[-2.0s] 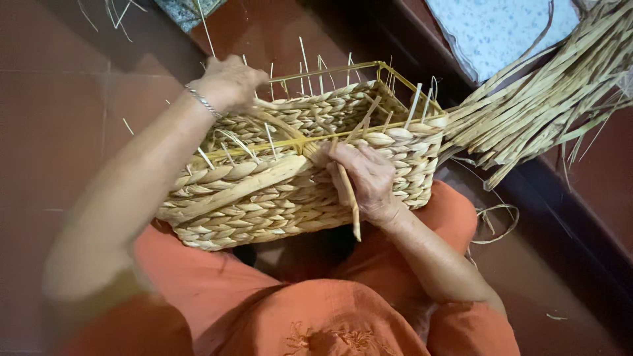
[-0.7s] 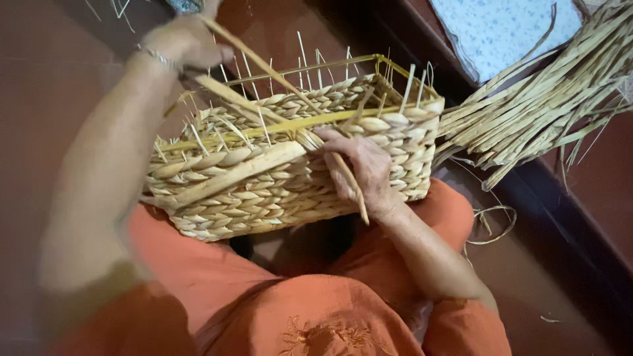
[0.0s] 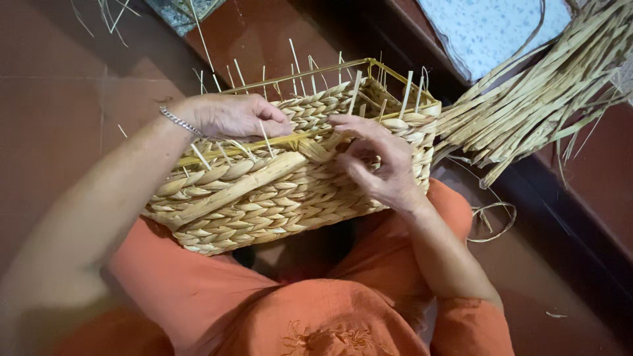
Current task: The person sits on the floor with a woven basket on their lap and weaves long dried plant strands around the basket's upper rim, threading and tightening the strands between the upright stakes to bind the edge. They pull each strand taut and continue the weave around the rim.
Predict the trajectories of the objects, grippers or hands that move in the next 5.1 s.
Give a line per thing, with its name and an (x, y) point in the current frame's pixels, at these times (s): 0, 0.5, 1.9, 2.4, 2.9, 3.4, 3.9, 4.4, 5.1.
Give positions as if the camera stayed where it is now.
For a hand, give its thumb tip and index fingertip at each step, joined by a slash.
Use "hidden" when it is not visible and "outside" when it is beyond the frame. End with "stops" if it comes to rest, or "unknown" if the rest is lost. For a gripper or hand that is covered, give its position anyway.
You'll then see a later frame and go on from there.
long dried plant strand: hidden hidden hidden (243, 101) hidden hidden hidden hidden (242, 183)
left hand: (292, 132)/(284, 146) (274, 138)/(265, 144) (242, 167)/(264, 131) (234, 148)/(239, 133) (235, 141)/(251, 110) (242, 144)/(256, 114) (281, 96)/(299, 82) (226, 110)/(219, 102) (235, 203)/(231, 184)
right hand: (344, 155)/(338, 127) (324, 137)/(323, 130) (328, 127)/(326, 110) (325, 122)/(324, 104) (324, 129)/(323, 112) (320, 134)/(320, 112) (319, 134)/(318, 109) (322, 129)/(326, 107) (320, 126)/(326, 104)

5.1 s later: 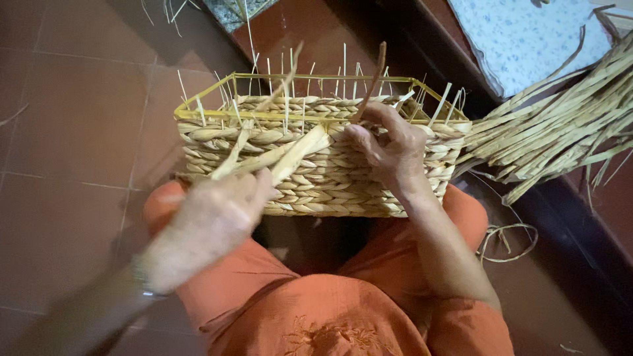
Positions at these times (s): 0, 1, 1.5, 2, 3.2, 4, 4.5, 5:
long dried plant strand: (272, 168) (242, 152) (213, 158) (242, 149) (255, 122) (247, 175) (247, 180) (197, 169)
long dried plant strand: (257, 162) (257, 162) (296, 146) (283, 154) hidden (234, 152) (234, 142) (277, 171)
left hand: (262, 186)/(260, 168) (164, 204)/(135, 155) (298, 140)/(292, 127) (278, 135)/(275, 131) (239, 117)/(247, 100) (221, 157)/(219, 161) (227, 148)/(220, 130) (272, 188)/(269, 150)
right hand: (352, 123)/(362, 102) (363, 128)/(370, 116) (335, 128)/(336, 121) (339, 132)/(336, 128) (319, 136)/(314, 117) (293, 131)/(284, 122) (287, 148)/(279, 135) (289, 151)/(283, 142)

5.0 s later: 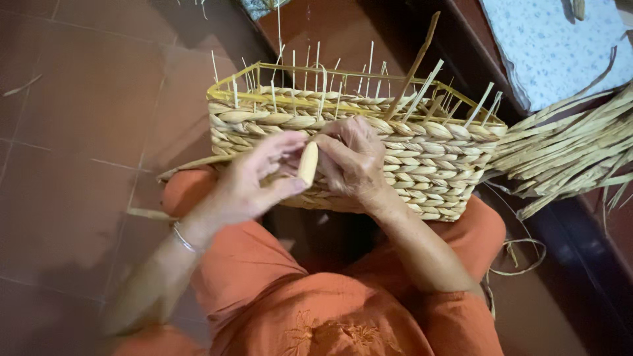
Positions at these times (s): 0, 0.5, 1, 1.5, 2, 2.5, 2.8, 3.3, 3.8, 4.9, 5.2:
woven basket with yellow wire frame: (353, 148) (354, 151) (354, 149) (353, 149) (351, 147) (351, 148) (350, 148) (350, 148) (349, 160) (351, 147) (351, 148)
long dried plant strand: (223, 158) (254, 158) (217, 162) (281, 155) (257, 156) (296, 169) (294, 174) (288, 163) (255, 140) (256, 105) (267, 108)
long dried plant strand: (307, 168) (303, 181) (293, 158) (224, 76) (255, 92) (274, 109) (280, 128) (283, 129) hidden (273, 156) (282, 155)
left hand: (299, 185)/(299, 146) (314, 178)/(310, 148) (290, 162)/(295, 147) (284, 144)/(273, 140) (343, 118)/(339, 110) (307, 128)/(308, 108) (287, 136)/(284, 134) (304, 174)/(291, 145) (255, 142)/(255, 141) (310, 150)/(316, 140) (271, 121)/(269, 103)
right hand: (319, 148)/(316, 139) (317, 158)/(318, 146) (324, 153)/(319, 127) (348, 127)/(348, 117) (359, 126)/(355, 115) (340, 130)/(341, 122) (343, 114)/(346, 115) (337, 112)/(326, 102) (328, 141)/(322, 128) (321, 115)/(321, 109) (319, 117)/(323, 115)

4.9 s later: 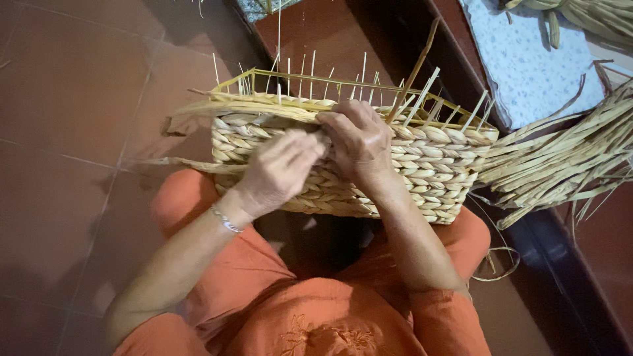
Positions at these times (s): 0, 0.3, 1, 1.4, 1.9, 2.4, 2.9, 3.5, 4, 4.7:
woven basket with yellow wire frame: (351, 153) (350, 154) (351, 153) (350, 153) (350, 152) (350, 151) (348, 153) (350, 152) (344, 166) (350, 154)
long dried plant strand: (257, 107) (267, 111) (253, 126) (257, 124) (262, 130) (266, 135) (265, 151) (263, 148) (253, 159) (206, 97)
long dried plant strand: (272, 158) (281, 158) (278, 156) (268, 142) (239, 126) (241, 116) (249, 109) (235, 124) (243, 129) (207, 135)
left hand: (309, 154)/(317, 144) (271, 124)/(271, 106) (258, 142)/(246, 124) (253, 144)/(258, 136) (292, 164)/(312, 154) (300, 124)/(299, 122) (258, 121)/(253, 102) (232, 124)/(217, 121) (247, 163)/(246, 153) (268, 115)/(266, 108)
right hand: (322, 121)/(324, 115) (321, 122)/(325, 121) (324, 106)/(342, 90) (313, 127)/(310, 112) (324, 117)/(320, 109) (322, 112)/(321, 105) (304, 122)/(306, 119) (307, 107)/(315, 105) (295, 140)/(282, 116) (301, 119)/(296, 108)

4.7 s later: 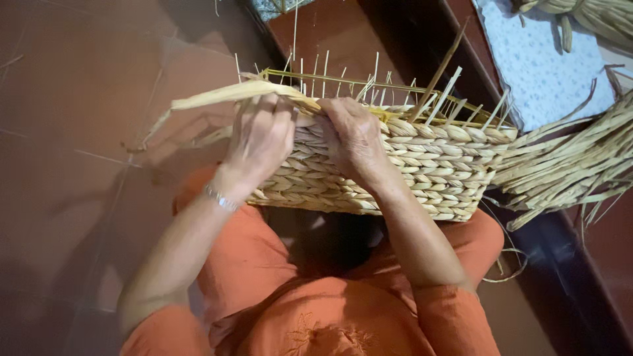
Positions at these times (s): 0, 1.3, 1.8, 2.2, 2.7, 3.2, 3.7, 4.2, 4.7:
woven basket with yellow wire frame: (371, 153) (370, 151) (362, 165) (364, 172) (378, 162) (378, 156) (377, 154) (378, 154) (374, 162)
long dried plant strand: (232, 94) (247, 124) (256, 130) (258, 139) (264, 150) (257, 149) (232, 152) (224, 150) (223, 163)
long dried plant strand: (228, 132) (276, 151) (289, 165) (289, 165) (290, 178) (293, 172) (269, 174) (240, 131) (251, 135)
left hand: (290, 113)/(288, 106) (266, 126)/(241, 124) (256, 135)/(236, 135) (260, 146)/(236, 148) (273, 165)/(261, 148) (253, 154)/(248, 148) (257, 183)/(250, 178) (285, 150)/(288, 135) (291, 141)/(290, 137)
right hand: (324, 118)/(320, 107) (296, 127)/(302, 106) unknown

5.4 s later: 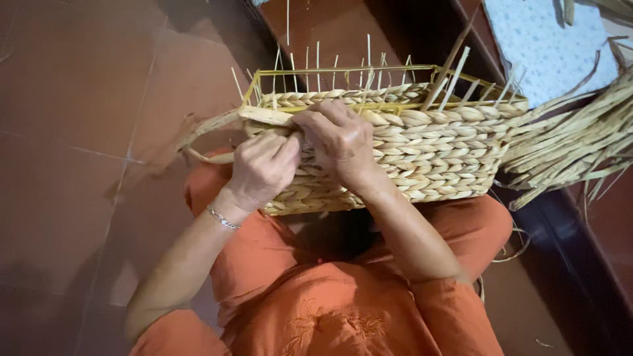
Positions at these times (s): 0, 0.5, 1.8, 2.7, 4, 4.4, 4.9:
woven basket with yellow wire frame: (381, 144) (379, 137) (378, 133) (379, 132) (375, 148) (414, 140) (419, 136)
long dried plant strand: (232, 156) (259, 155) (208, 112) (223, 122) (248, 136) (290, 135) (282, 128)
long dried plant strand: (247, 115) (252, 126) (168, 122) (215, 165) (327, 159) stops
left hand: (295, 144)/(296, 133) (249, 130)/(247, 123) (267, 139)/(267, 131) (278, 145)/(276, 136) (248, 134)/(243, 128) (295, 130)/(289, 126) (295, 126)/(286, 126)
right hand: (301, 119)/(299, 114) (303, 119)/(305, 117) (296, 121)/(294, 111) (288, 117)/(282, 110) (500, 132)/(504, 121) (527, 120)/(547, 108) (420, 155)/(431, 148)

